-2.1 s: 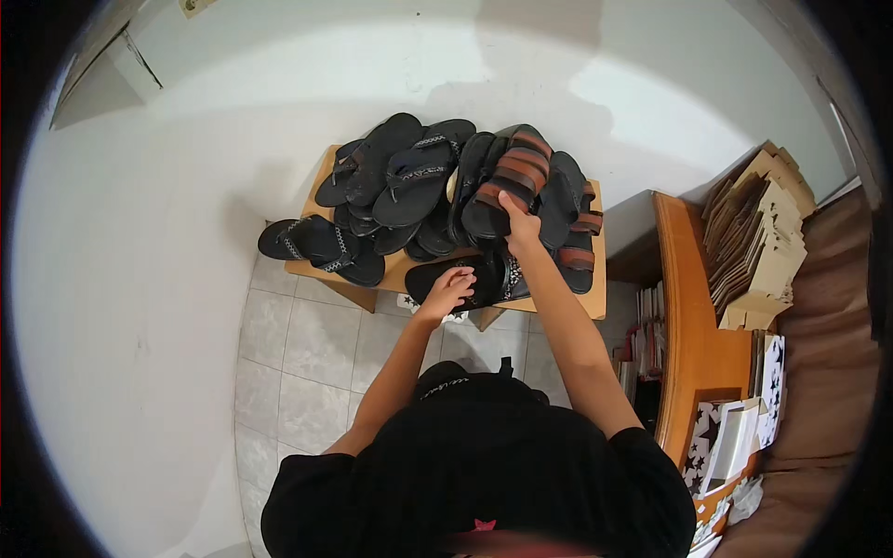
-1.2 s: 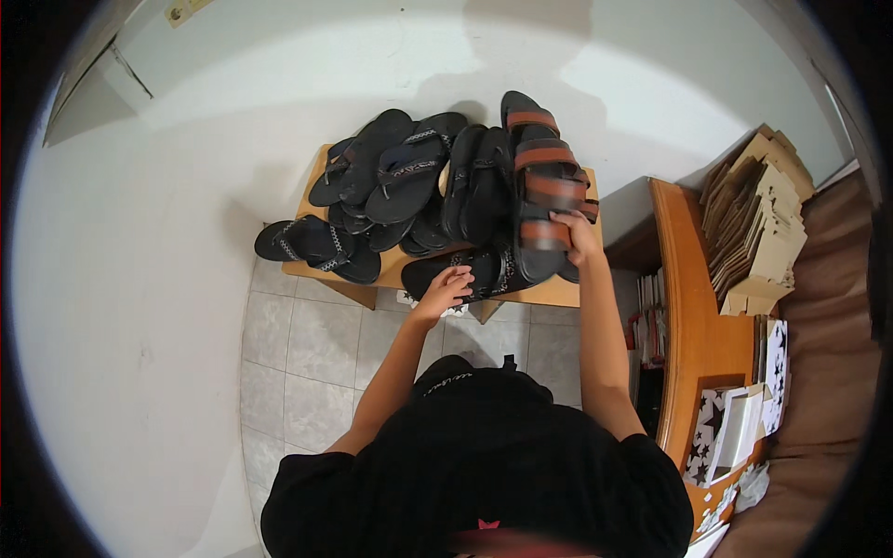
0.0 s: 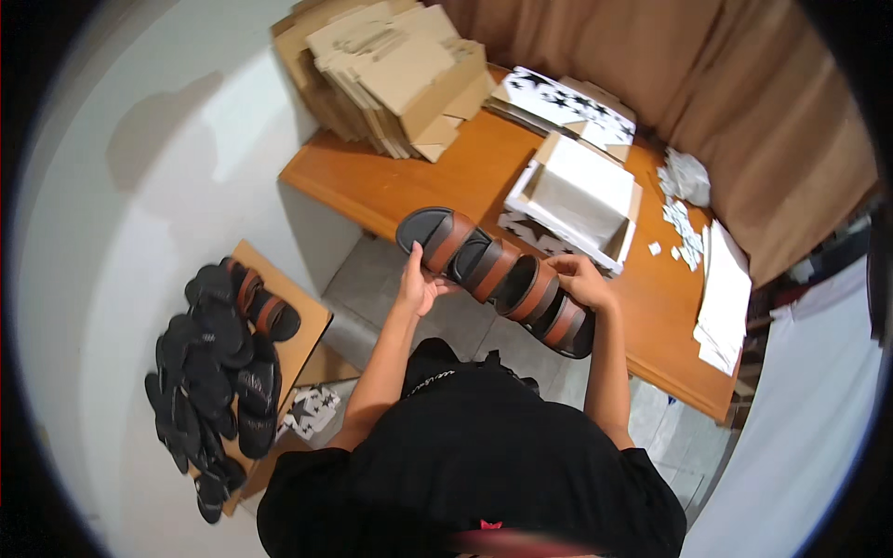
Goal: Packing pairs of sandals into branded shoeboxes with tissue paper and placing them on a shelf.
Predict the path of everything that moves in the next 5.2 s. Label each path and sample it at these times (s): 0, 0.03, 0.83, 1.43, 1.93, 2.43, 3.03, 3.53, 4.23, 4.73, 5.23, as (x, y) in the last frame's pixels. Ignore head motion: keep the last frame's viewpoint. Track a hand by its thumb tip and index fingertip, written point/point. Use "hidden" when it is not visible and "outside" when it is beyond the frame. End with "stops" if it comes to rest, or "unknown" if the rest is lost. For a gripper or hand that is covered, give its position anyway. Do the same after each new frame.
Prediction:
black sandal with brown straps: (546, 306) (554, 303) (582, 223) (571, 238) (570, 237) (557, 243) (562, 236) (550, 229) (532, 219) hidden hidden
black sandal with brown straps: (455, 250) (461, 244) (487, 176) (498, 180) (505, 196) (513, 209) (517, 206) (558, 195) (590, 222) (561, 227) (557, 225)
left hand: (414, 242)/(449, 245) (418, 234)/(451, 237) (466, 128)/(483, 138) (481, 131)/(496, 144) (489, 146)/(503, 161) (498, 158)/(512, 175) (498, 155)/(510, 172) (532, 143)/(547, 159) (525, 186)/(521, 168) (509, 210)/(514, 178) (504, 205)/(514, 176)
right hand: (557, 280)/(543, 265) (565, 279)/(552, 267) (599, 206)/(594, 200) (584, 219)/(580, 213) (581, 216)/(577, 211) (573, 218)/(574, 221) (580, 215)/(581, 212) (592, 197)/(566, 205) (611, 219)/(609, 209) (580, 220)/(580, 215) (582, 221)/(584, 217)

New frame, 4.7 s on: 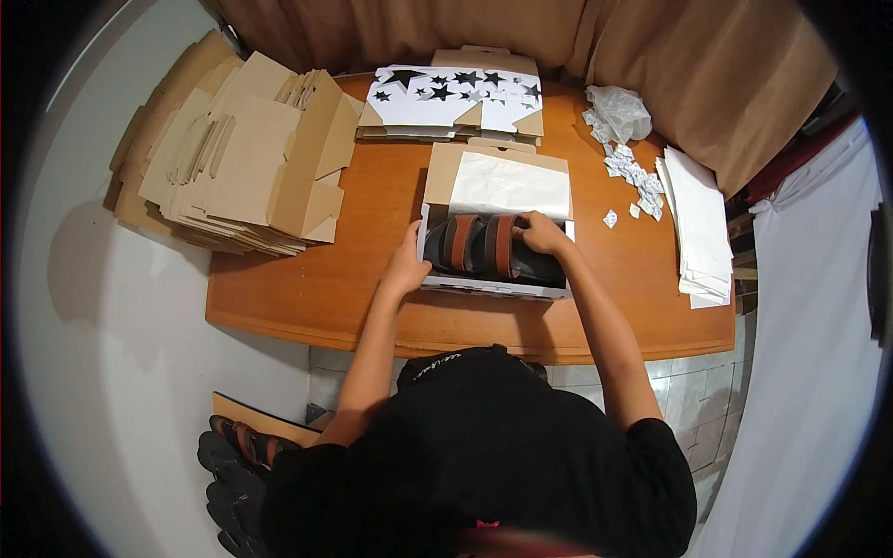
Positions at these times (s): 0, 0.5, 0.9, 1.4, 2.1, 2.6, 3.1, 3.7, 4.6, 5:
small silica gel packet: (610, 219) (610, 219) (610, 219) (610, 219) (610, 219) (610, 219) (608, 221) (584, 201) (470, 245) (470, 245)
left hand: (426, 263)/(416, 221) (419, 261)/(415, 220) (477, 254)/(465, 212) (529, 278)/(549, 258) (523, 276)/(543, 263) (528, 281)/(530, 254) unknown
right hand: (508, 232)/(507, 221) (512, 231)/(512, 222) (521, 230)/(520, 220) (568, 246)/(560, 243) (566, 247)/(564, 233) (561, 242)/(570, 220) (599, 227)/(612, 211) (590, 202)/(588, 197) (527, 205)/(545, 179) (525, 209)/(542, 185)

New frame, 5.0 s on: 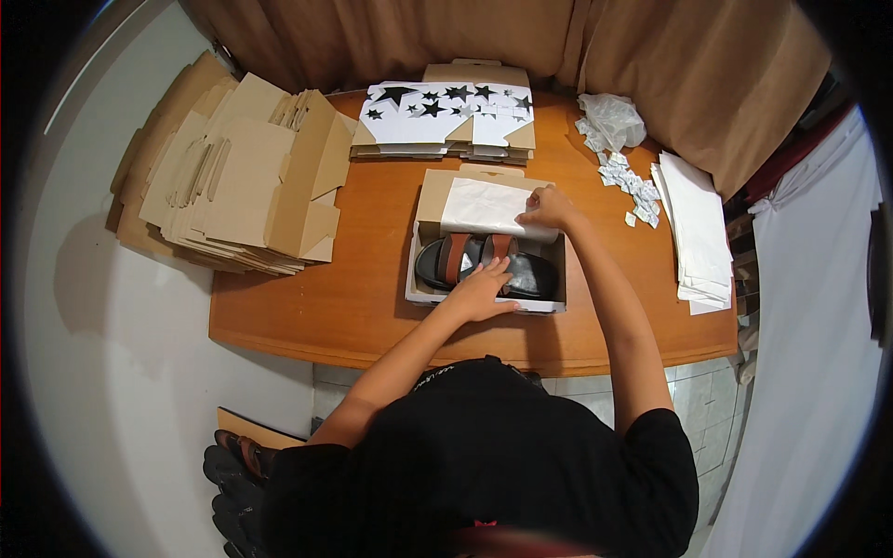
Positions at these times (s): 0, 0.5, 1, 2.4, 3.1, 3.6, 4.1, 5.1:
white tissue paper sheet: (494, 206) (494, 208) (500, 206) (498, 263) (486, 264) (484, 263) (490, 268) (503, 264)
left hand: (516, 306)/(509, 273) (457, 211)/(448, 194) (471, 210)/(454, 198) (496, 290)/(502, 280) (459, 274)/(438, 243) (443, 277)/(426, 246) (479, 274)/(476, 250) (512, 307)/(509, 273)
right hand: (519, 223)/(536, 197) (519, 221)/(536, 204) (534, 212)/(564, 200) (529, 275)/(523, 263) (499, 290)/(494, 256) (481, 277)/(476, 255) (487, 279)/(480, 244) (593, 231)/(572, 222)

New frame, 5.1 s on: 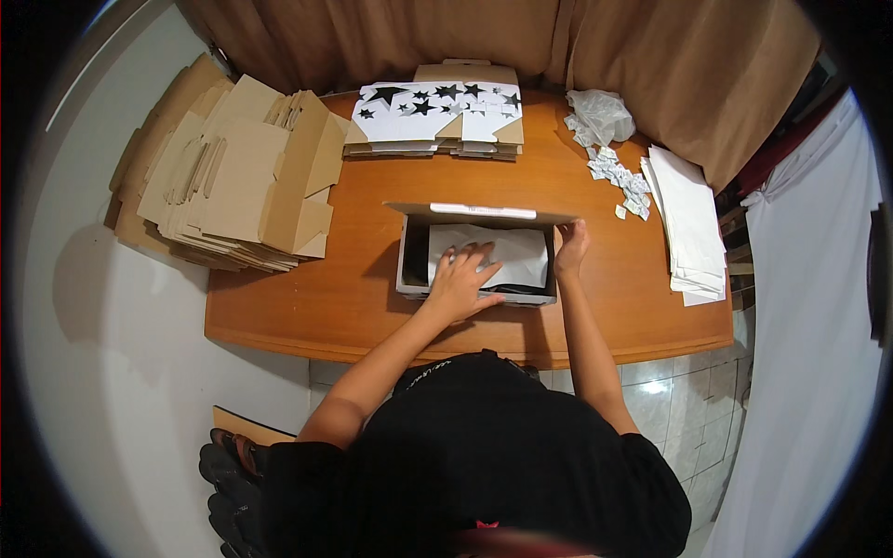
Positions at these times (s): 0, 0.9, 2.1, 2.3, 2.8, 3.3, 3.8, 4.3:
left hand: (502, 298)/(499, 265) (409, 244)/(414, 226) (439, 283)/(403, 263) (438, 287)/(401, 280) (463, 303)/(453, 291) (455, 303)/(453, 301) (456, 299)/(452, 297) (430, 273)/(413, 245)
right hand: (582, 221)/(561, 214) (555, 250)/(555, 224) (517, 312)/(529, 264) (500, 299)/(514, 261) (499, 294)/(511, 261) (500, 295)/(508, 262) (499, 293)/(510, 264) (499, 296)/(510, 270)

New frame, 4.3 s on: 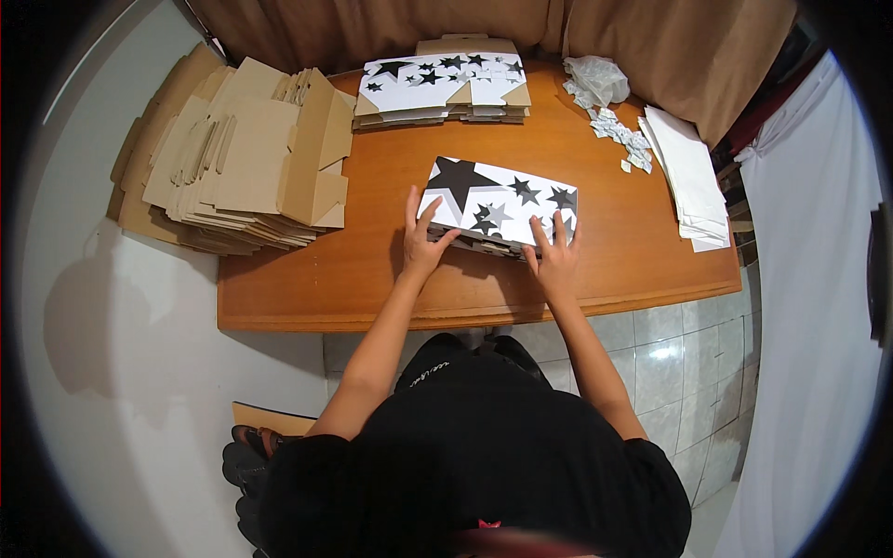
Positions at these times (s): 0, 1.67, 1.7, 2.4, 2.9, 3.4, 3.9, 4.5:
white star-patterned shoebox: (497, 206) (500, 208) (500, 208) (496, 209) (491, 224) (495, 245) (388, 327) hidden
left hand: (457, 228)/(439, 200) (466, 242)/(467, 223) (466, 242)/(467, 223) (472, 258)/(473, 241) (471, 269)/(458, 260) (479, 301)/(462, 280) (426, 417)/(374, 391) unknown
right hand: (526, 246)/(535, 219) (504, 250)/(500, 239) (503, 249)/(500, 239) (538, 196)/(555, 173) (530, 257)/(554, 268) (518, 297)/(520, 267) (474, 375)/(455, 314) unknown

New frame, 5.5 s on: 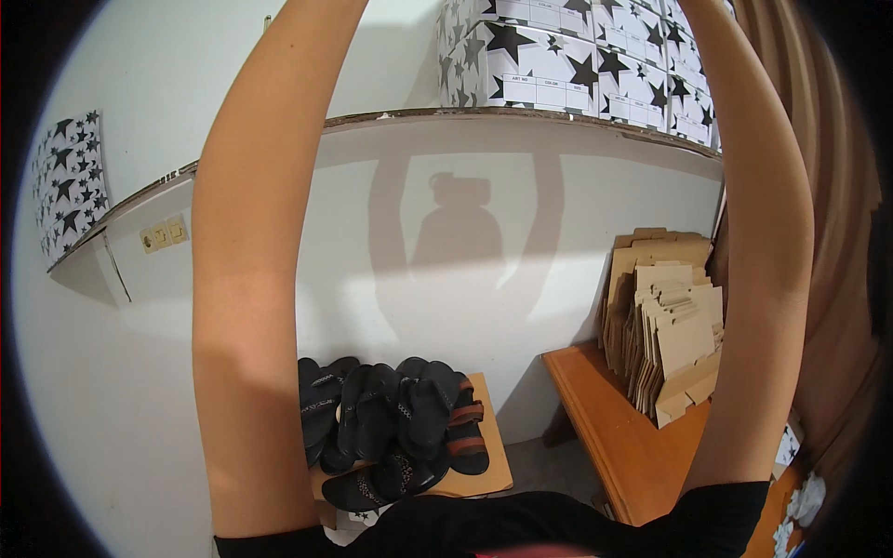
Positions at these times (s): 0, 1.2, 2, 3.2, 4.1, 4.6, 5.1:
left hand: outside outside outside outside outside (661, 77)/(684, 70) (768, 389)/(772, 394)
right hand: outside outside outside outside (564, 6)/outside (694, 202)/(702, 149) (779, 451)/(793, 430)

